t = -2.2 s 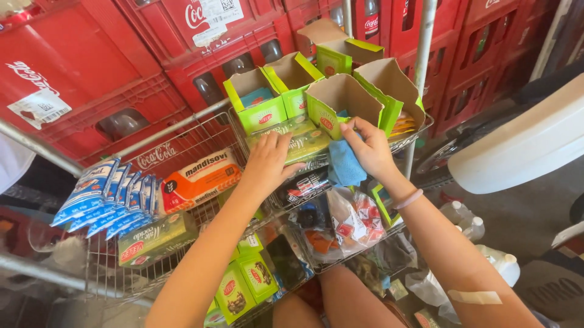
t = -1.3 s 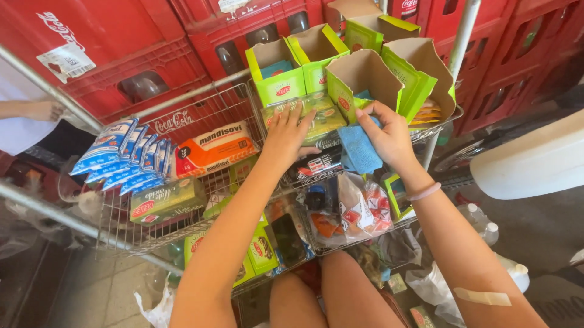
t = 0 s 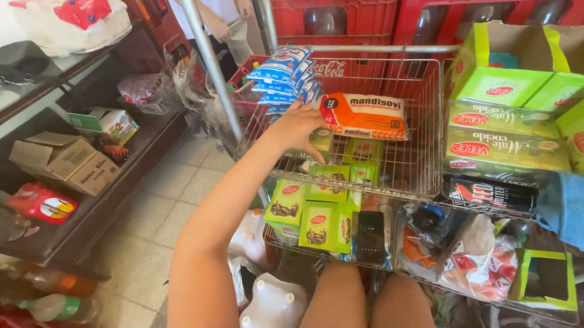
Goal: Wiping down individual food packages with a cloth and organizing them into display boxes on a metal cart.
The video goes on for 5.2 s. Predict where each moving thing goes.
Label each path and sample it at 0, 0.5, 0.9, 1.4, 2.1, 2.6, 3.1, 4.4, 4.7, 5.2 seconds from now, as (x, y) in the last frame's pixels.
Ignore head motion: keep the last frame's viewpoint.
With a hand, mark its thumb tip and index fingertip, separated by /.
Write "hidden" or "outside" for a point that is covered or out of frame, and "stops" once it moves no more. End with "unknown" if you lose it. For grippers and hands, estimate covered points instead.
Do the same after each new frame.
green Mate cocido tea box: (306, 144) (391, 113) (531, 137) (501, 140) (555, 146) (547, 121) (541, 118) (558, 145) (540, 134) (569, 139)
blue cleaning cloth: (581, 212) (582, 215) outside (583, 207) outside outside outside (558, 182) (549, 152) (509, 167)
left hand: (322, 168)/(326, 129) (393, 141)/(398, 86) (506, 168)/(580, 116) (495, 182)/(580, 134) (494, 166)/(525, 99) (513, 121)/(506, 87) (504, 94)/(499, 88) (479, 164)/(533, 134) (478, 154)/(520, 128) (476, 163)/(528, 131)

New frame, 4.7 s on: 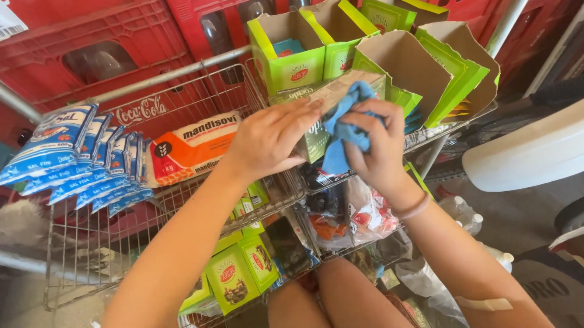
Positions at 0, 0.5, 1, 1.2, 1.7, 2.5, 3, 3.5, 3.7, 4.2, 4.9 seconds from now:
green Mate cocido tea box: (336, 111) (352, 112) (334, 116) (336, 115) (322, 105) (330, 98) (333, 111) (329, 111) (329, 110) (328, 113) (337, 119)
blue cleaning cloth: (347, 128) (329, 155) (383, 113) (350, 135) (376, 119) (372, 144) (369, 130) (365, 98) (386, 86) (348, 111) (385, 158)
left hand: (307, 148)/(318, 117) (305, 167)/(323, 119) (306, 145)/(311, 110) (310, 145)/(307, 112) (313, 139)/(291, 92) (310, 143)/(290, 68) (311, 149)/(302, 100) (313, 146)/(300, 99) (318, 147)/(301, 94) (315, 146)/(302, 99) (300, 117)/(296, 96)
right hand: (346, 131)/(344, 114) (329, 176)/(329, 155) (387, 104)/(385, 91) (349, 137)/(348, 121) (378, 106)/(384, 91) (361, 129)/(387, 82) (362, 125)/(387, 108) (363, 86)/(365, 72) (386, 65)/(391, 57) (343, 107)/(344, 95) (372, 119)/(375, 105)

